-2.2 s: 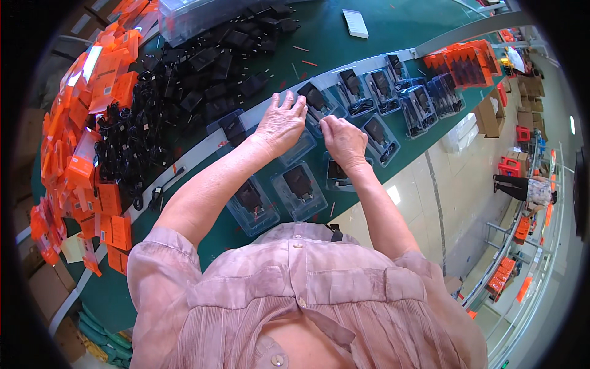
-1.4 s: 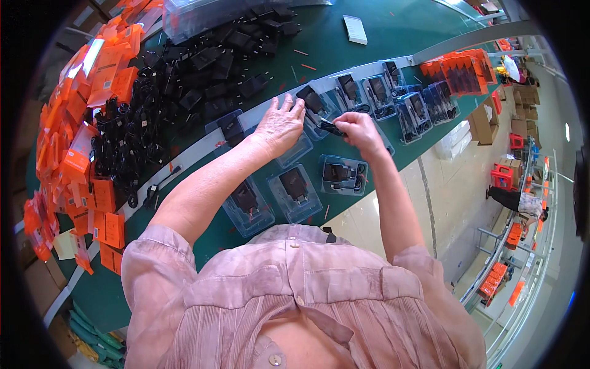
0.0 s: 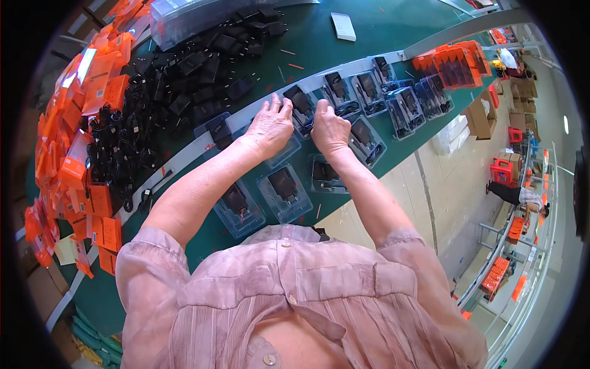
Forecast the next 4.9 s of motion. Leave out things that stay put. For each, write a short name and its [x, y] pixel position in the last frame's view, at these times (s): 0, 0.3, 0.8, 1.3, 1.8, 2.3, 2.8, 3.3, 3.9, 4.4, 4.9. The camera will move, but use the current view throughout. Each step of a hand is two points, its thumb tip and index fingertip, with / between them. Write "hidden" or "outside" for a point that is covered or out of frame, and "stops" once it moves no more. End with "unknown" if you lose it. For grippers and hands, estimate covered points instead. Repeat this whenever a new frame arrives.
clear blister tray with black charger: [284, 149] [284, 149] [284, 149] [284, 149] [284, 149] [284, 149] [284, 149] [284, 149] [265, 135] stops
coiled black USB cable: hidden hidden hidden [284, 238] [294, 223] [290, 218] [272, 175] [276, 155] [270, 154] [278, 161] [282, 156]
left hand: [285, 131]/[285, 109] [287, 136]/[285, 112] [184, 132]/[182, 126] [279, 240]/[281, 239] [247, 173]/[254, 163] [257, 172]/[268, 178] [251, 147]/[250, 161] [233, 143]/[241, 132] [238, 156]/[256, 142] [246, 155]/[258, 138] [248, 158]/[258, 138]
right hand: [318, 117]/[322, 115] [315, 148]/[313, 132] [283, 142]/[275, 133] [262, 194]/[253, 220] [285, 194]/[275, 202] [273, 193]/[266, 198] [271, 178]/[277, 177] [273, 156]/[280, 160] [267, 153]/[273, 157] [273, 166]/[277, 154] [278, 157]/[279, 153]

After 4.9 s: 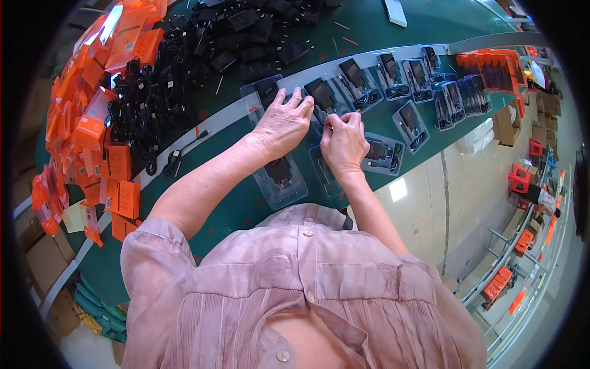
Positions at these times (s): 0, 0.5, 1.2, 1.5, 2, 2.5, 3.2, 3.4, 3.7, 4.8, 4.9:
coiled black USB cable: [332, 127] [338, 130] [338, 125] [332, 122] [334, 117] [333, 120] [337, 119] [338, 115] [339, 115] [343, 120] [343, 120]
left hand: [295, 124]/[307, 106] [314, 137]/[318, 118] [313, 136]/[317, 117] [319, 140]/[317, 118] [324, 139]/[317, 122] [322, 138]/[327, 115] [327, 138]/[334, 118] [326, 137]/[332, 116] [335, 128]/[340, 110] [281, 204]/[283, 200] [282, 184]/[287, 176]
right hand: [327, 127]/[329, 124] [329, 133]/[342, 119] [344, 118]/[342, 117] [333, 111]/[340, 113] [354, 87]/[356, 99] [347, 90]/[353, 97] [346, 115]/[348, 112] [345, 113]/[351, 109] [354, 107]/[359, 102] [334, 197]/[330, 198] [340, 202]/[335, 202]

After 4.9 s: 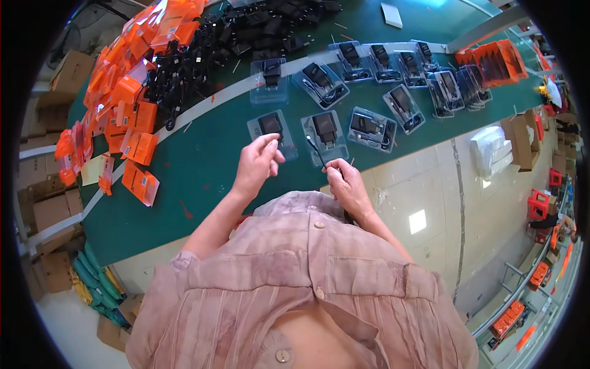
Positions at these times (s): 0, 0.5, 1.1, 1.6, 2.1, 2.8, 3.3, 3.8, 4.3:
coiled black USB cable: [326, 169] [323, 173] [325, 166] [325, 166] [325, 159] [328, 157] [334, 162] [337, 154] [346, 150]
left hand: [274, 142]/[281, 140] [302, 143]/[311, 147] [290, 140]/[307, 131] [290, 144]/[312, 141] [296, 144]/[316, 137] [299, 153]/[316, 140] [309, 170]/[324, 156] [312, 172]/[326, 157] [322, 165]/[334, 148]
right hand: [329, 170]/[326, 172] [324, 179]/[325, 180] [324, 165]/[326, 169] [321, 165]/[325, 166] [325, 161]/[327, 163] [328, 163]/[333, 164] [342, 161]/[345, 160] [343, 144]/[356, 148] [333, 173]/[342, 155]

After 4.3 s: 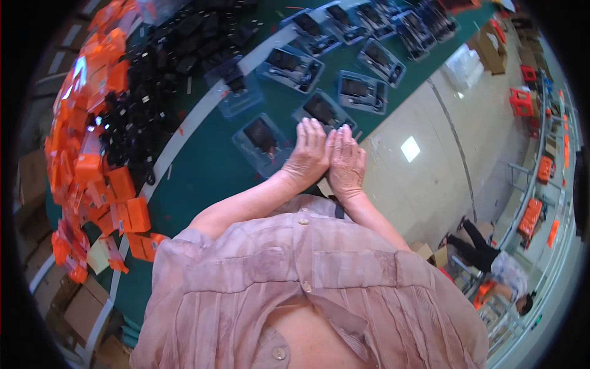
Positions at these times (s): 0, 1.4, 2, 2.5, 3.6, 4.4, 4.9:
clear blister tray with black charger: [324, 115] [333, 104] stops
clear blister tray with black charger: [264, 144] [264, 144] [277, 140] [311, 149] [316, 142] stops
coiled black USB cable: [343, 126] [349, 115] stops
coiled black USB cable: hidden [228, 149] [334, 164] [341, 171] [323, 162] [332, 167] [335, 158]
left hand: [324, 149]/[329, 128] [236, 161]/[233, 145] [290, 173]/[278, 135] [310, 181]/[297, 140] [291, 170]/[302, 155] [298, 170]/[307, 156] [302, 168]/[309, 156]
right hand: [336, 152]/[339, 131] [263, 152]/[263, 139] [323, 157]/[324, 169] [332, 166]/[333, 173] [321, 167]/[323, 168] [324, 169]/[329, 164] [326, 164]/[329, 160]

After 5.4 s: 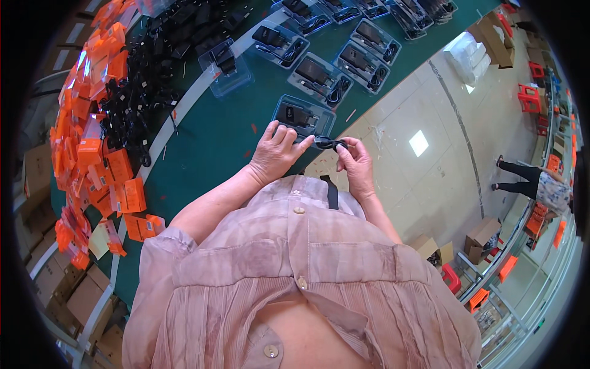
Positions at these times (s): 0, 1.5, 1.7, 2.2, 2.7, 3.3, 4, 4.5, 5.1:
clear blister tray with black charger: [303, 119] [297, 119] [297, 121] [301, 122] [300, 125] [283, 121] stops
clear blister tray with black charger: [226, 67] [226, 67] [226, 67] [226, 67] [226, 67] [226, 67] [226, 67] [246, 116] [246, 120]
coiled black USB cable: [328, 143] [315, 125] [321, 122] [321, 125] [322, 133] [316, 128] stops
coiled black USB cable: hidden hidden hidden hidden hidden hidden [281, 138] [288, 157] [273, 151]
left hand: [295, 148]/[310, 137] [295, 145]/[311, 133] [295, 144]/[313, 131] [298, 145]/[312, 132] [257, 136]/[269, 119] [145, 155]/[141, 150] [225, 99]/[220, 62] [254, 145]/[239, 120] [220, 150]/[224, 132]
right hand: [336, 148]/[338, 143] [314, 129]/[323, 119] [320, 119]/[328, 117] [321, 159]/[322, 135] [326, 144]/[327, 124] [274, 156]/[268, 149] [267, 112]/[263, 121] [273, 131]/[268, 138] [255, 139]/[257, 145]

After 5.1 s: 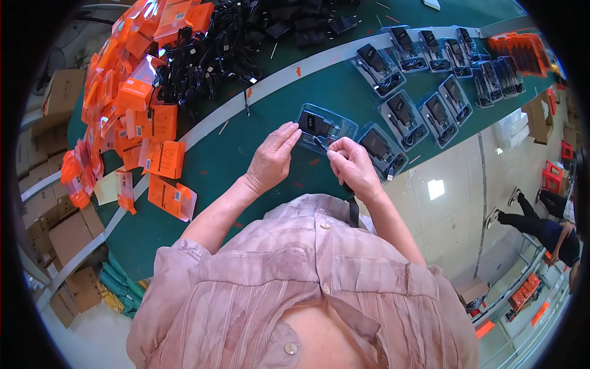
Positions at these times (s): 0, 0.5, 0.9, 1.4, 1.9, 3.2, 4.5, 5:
clear blister tray with black charger: [326, 129] [326, 130] [326, 129] [326, 130] [325, 129] [321, 125] [325, 117] [342, 102]
coiled black USB cable: [395, 166] [395, 166] [395, 166] [395, 166] [395, 166] [395, 166] [395, 166] [449, 136]
coiled black USB cable: [342, 169] [344, 168] [334, 154] [345, 156] [340, 145] [342, 139] [346, 120] [357, 115]
left hand: [286, 148]/[297, 132] [290, 152]/[305, 140] [295, 155]/[314, 143] [295, 154]/[311, 141] [294, 152]/[313, 140] [318, 158]/[329, 143] [317, 147]/[329, 135] [327, 129]/[339, 117]
right hand: [329, 152]/[328, 157] [326, 147]/[325, 154] [327, 146]/[329, 147] [340, 156]/[342, 152] [339, 156]/[341, 143] [346, 134]/[350, 130] [337, 145]/[340, 139] [362, 176]/[384, 142]

